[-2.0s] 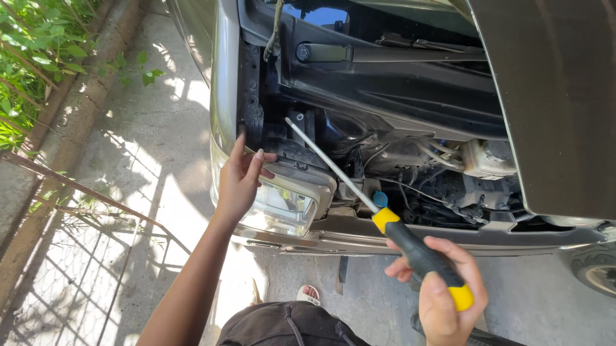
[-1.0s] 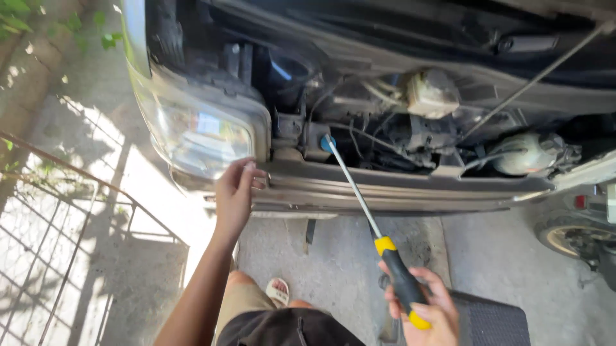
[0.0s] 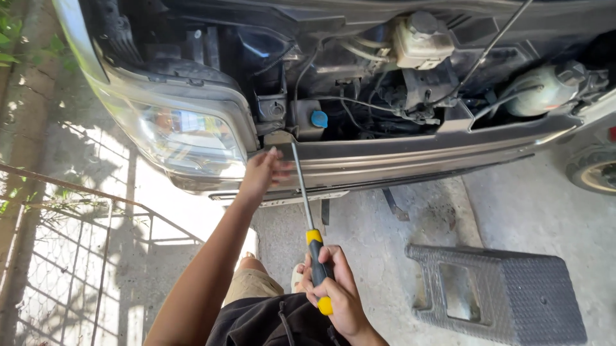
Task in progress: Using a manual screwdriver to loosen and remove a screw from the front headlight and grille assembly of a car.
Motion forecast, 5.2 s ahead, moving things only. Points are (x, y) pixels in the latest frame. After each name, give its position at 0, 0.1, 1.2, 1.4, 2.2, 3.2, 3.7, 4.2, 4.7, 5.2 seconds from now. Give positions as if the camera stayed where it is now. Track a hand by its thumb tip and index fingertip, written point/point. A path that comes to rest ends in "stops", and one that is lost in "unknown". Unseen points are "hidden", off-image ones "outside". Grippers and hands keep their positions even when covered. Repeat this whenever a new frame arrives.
yellow and black screwdriver: (314, 237) (312, 236) (310, 225) (309, 226) (302, 227) (313, 221) (310, 224) (306, 229) (310, 219) (307, 221)
left hand: (273, 150)/(284, 156) (274, 146)/(285, 152) (279, 137)/(287, 139) (279, 137)/(287, 139) (276, 135)/(290, 139) (278, 136)/(287, 137) (278, 141)/(285, 142) (278, 139)/(283, 143) (281, 140)/(296, 145) (283, 143)/(284, 154)
right hand: (318, 294)/(323, 265) (318, 292)/(321, 266) (319, 273)/(316, 250) (318, 270)/(313, 251) (299, 270)/(295, 241) (333, 243)/(305, 236) (334, 232)/(308, 246) (301, 242)/(304, 256) (310, 236)/(307, 246) (325, 245)/(303, 247)

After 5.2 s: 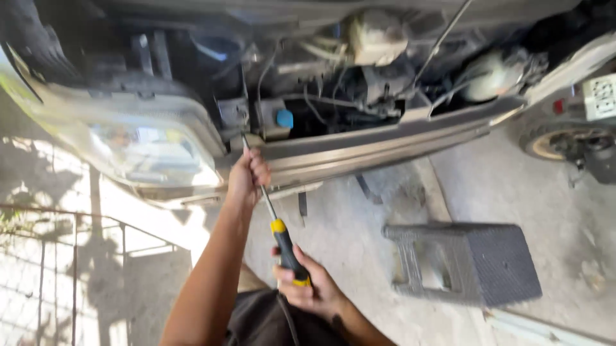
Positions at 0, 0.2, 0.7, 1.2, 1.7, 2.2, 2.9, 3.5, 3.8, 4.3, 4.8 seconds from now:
yellow and black screwdriver: (278, 226) (265, 231) (256, 232) (270, 233) (270, 234) (268, 233) (264, 235) (262, 233) (262, 237) (247, 239) (264, 236)
left hand: (248, 147)/(250, 159) (243, 148)/(259, 156) (241, 150)/(247, 157) (246, 151)/(250, 159) (245, 152)/(254, 155) (246, 160)/(261, 170) (246, 156)/(251, 170) (247, 159)/(264, 170) (248, 171)/(254, 190) (241, 166)/(250, 178) (245, 163)/(256, 173)
right hand: (296, 249)/(275, 254) (270, 254)/(256, 266) (261, 248)/(249, 266) (268, 248)/(263, 262) (275, 254)/(254, 250) (266, 254)/(258, 258) (252, 251)/(254, 259) (252, 260)/(260, 274) (246, 264)/(257, 266) (230, 291)/(248, 259) (255, 281)/(270, 275)

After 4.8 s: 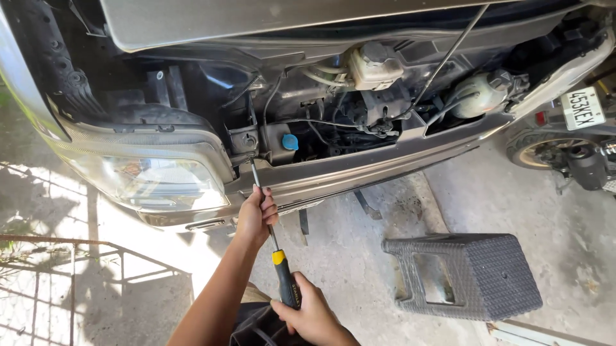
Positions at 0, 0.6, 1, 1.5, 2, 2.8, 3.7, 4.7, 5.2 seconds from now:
yellow and black screwdriver: (278, 257) (280, 254) (269, 252) (273, 257) (261, 261) (272, 254) (288, 251) stops
left hand: (256, 185)/(268, 195) (253, 184)/(270, 190) (257, 188)/(260, 198) (270, 213)/(275, 224) (254, 215)/(258, 225) (250, 164)/(261, 164) (254, 157)/(265, 156) stops
right hand: (272, 301)/(287, 296) (278, 295)/(287, 268) (295, 322)/(263, 299) (267, 316)/(280, 292) (272, 310)/(248, 298) (271, 306)/(277, 294) (283, 292)/(286, 290) (301, 268)/(280, 283) (305, 279)/(281, 279)

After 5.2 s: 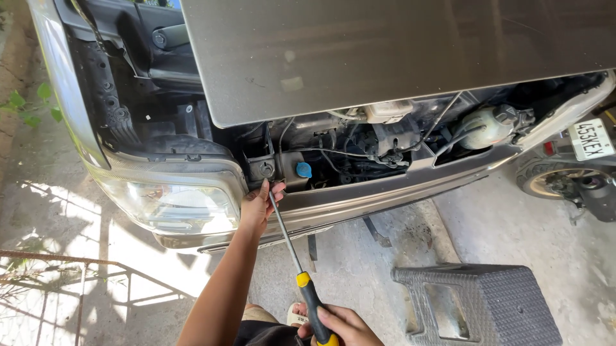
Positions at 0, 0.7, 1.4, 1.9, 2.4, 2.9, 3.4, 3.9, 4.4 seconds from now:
right hand: (318, 309)/(294, 308) (319, 328)/(297, 301) (324, 308)/(304, 303) (311, 327)/(304, 318) (316, 324)/(307, 310) (311, 320)/(304, 307) (311, 315)/(307, 309) (306, 320)/(310, 299) (311, 317)/(319, 295)

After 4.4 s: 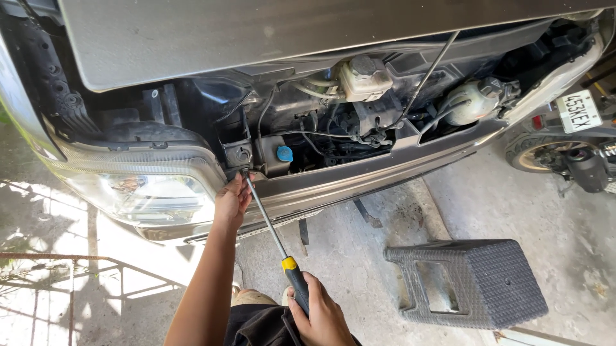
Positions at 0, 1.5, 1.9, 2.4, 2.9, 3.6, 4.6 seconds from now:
left hand: (240, 173)/(247, 175) (240, 173)/(246, 174) (240, 173)/(247, 175) (246, 173)/(253, 177) (245, 177)/(255, 172) (242, 169)/(251, 169) (223, 167)/(251, 167)
right hand: (291, 300)/(300, 278) (290, 300)/(291, 285) (289, 297)/(284, 284) (281, 295)/(280, 291) (280, 300)/(289, 298) (293, 297)/(303, 268) (301, 286)/(278, 287)

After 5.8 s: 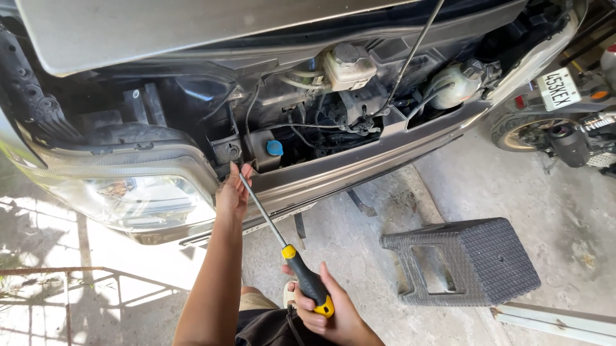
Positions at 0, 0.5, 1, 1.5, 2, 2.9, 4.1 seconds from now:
yellow and black screwdriver: (288, 252) (297, 251) (278, 259) (290, 256) (284, 256) (278, 262) (271, 264)
left hand: (234, 162)/(240, 167) (229, 162)/(247, 164) (213, 164)/(246, 162) (216, 167)/(240, 169) (230, 176)/(236, 172) (241, 173)/(245, 170) (234, 164)/(243, 168)
right hand: (322, 263)/(282, 272) (299, 285)/(314, 260) (283, 302)/(275, 285) (295, 273)/(295, 279) (304, 292)/(285, 279) (279, 301)/(286, 287) (291, 296)/(265, 301)

